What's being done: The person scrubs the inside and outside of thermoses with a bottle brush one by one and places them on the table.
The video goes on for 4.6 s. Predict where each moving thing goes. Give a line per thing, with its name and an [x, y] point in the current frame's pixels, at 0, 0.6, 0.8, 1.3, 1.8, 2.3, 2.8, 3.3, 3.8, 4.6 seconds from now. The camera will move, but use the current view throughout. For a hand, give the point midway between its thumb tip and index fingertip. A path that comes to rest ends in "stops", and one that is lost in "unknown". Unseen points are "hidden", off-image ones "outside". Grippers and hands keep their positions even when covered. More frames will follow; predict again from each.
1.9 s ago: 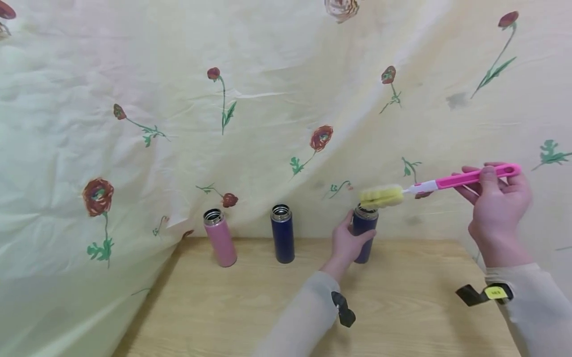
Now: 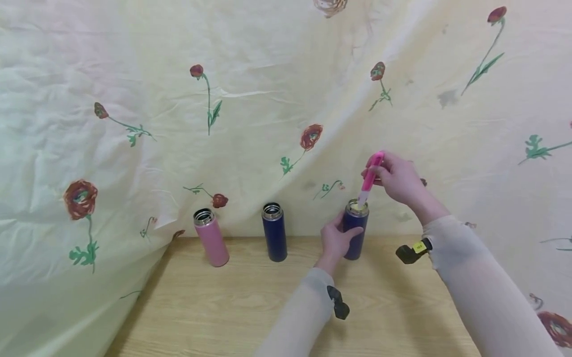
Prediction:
pink-handled bottle brush with yellow sponge: [366, 189] [364, 204] [363, 207] [370, 217] [359, 233] [345, 251] [343, 253] [353, 251] [364, 250] hidden
blue thermos: [353, 233] [355, 234] [354, 235] [350, 240] [328, 251] [312, 266] [311, 270] [303, 265] [298, 263] [303, 273]
left hand: [362, 218] [364, 220] [362, 223] [358, 237] [340, 253] [326, 266] [321, 270] [313, 268] [307, 267] [313, 272]
right hand: [378, 170] [372, 191] [374, 192] [388, 196] [386, 214] [374, 232] [378, 231] [400, 231] [417, 231] unknown

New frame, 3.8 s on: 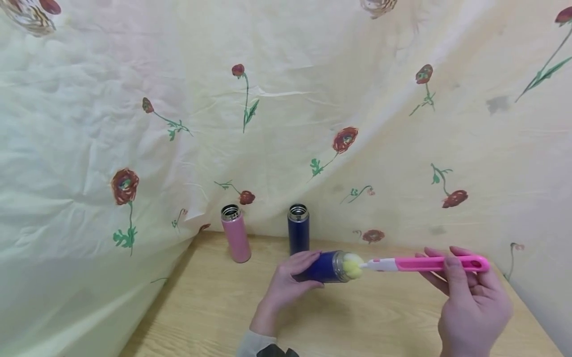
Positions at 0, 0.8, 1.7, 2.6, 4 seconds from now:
pink-handled bottle brush with yellow sponge: [394, 264] hidden [353, 263] [364, 262] [387, 262]
blue thermos: [323, 268] [328, 279] [321, 268] [322, 267] [317, 265]

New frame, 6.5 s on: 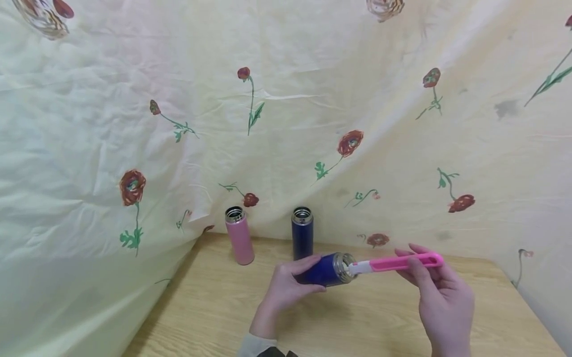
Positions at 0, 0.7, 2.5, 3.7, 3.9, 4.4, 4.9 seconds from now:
pink-handled bottle brush with yellow sponge: [370, 266] [386, 265] hidden [423, 262] [421, 260] [425, 256] [430, 257]
right hand: [417, 252] [445, 256] unknown

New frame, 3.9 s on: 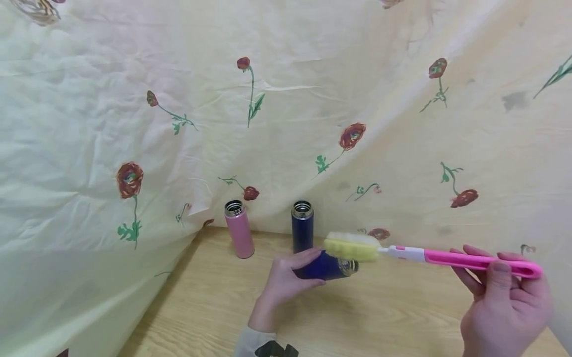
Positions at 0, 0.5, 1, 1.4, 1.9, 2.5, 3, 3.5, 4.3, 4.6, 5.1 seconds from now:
pink-handled bottle brush with yellow sponge: [424, 256] [427, 252] [433, 252] [433, 256] [427, 262] [424, 264] [426, 264] [426, 265] [429, 245] [420, 243] [412, 244]
blue thermos: [324, 266] [324, 266] [320, 262] [314, 255] [310, 251] [311, 253] [312, 252] [313, 253] [320, 270] stops
left hand: [331, 269] [332, 270] [327, 267] [323, 259] [320, 254] [321, 257] [322, 256] [322, 258] [327, 250] [325, 245] [329, 250]
right hand: [506, 255] [509, 255] [515, 256] [509, 254] [500, 252] [496, 252] [500, 253] [501, 253] [506, 253] [486, 251] [478, 250]

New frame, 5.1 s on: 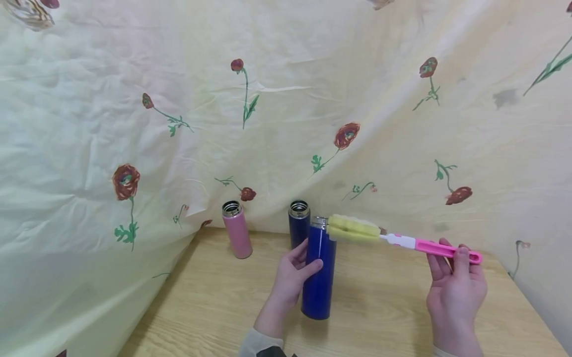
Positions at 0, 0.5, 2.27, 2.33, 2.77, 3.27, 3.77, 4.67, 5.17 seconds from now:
pink-handled bottle brush with yellow sponge: [407, 242] [404, 243] hidden [378, 260] [370, 280] [381, 253] [392, 243] [395, 242] [390, 244]
blue thermos: [319, 269] [318, 267] [314, 262] [313, 262] [311, 259] [318, 267] [320, 269] stops
left hand: [325, 248] [324, 247] [314, 238] [314, 238] [311, 236] [320, 242] [326, 247] stops

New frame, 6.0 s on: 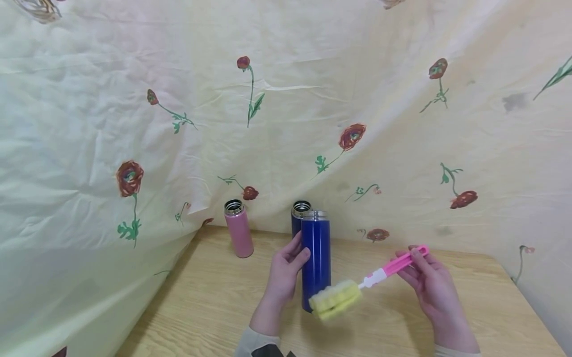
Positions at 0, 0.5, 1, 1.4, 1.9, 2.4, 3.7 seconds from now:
pink-handled bottle brush with yellow sponge: [374, 278] [376, 282] [389, 262] [400, 247] [400, 248] [401, 248] [392, 257]
blue thermos: [316, 263] [317, 262] [324, 273] [324, 273] [322, 267] stops
left hand: [317, 240] [318, 241] [326, 247] [331, 252] [331, 250] [332, 252] [323, 246]

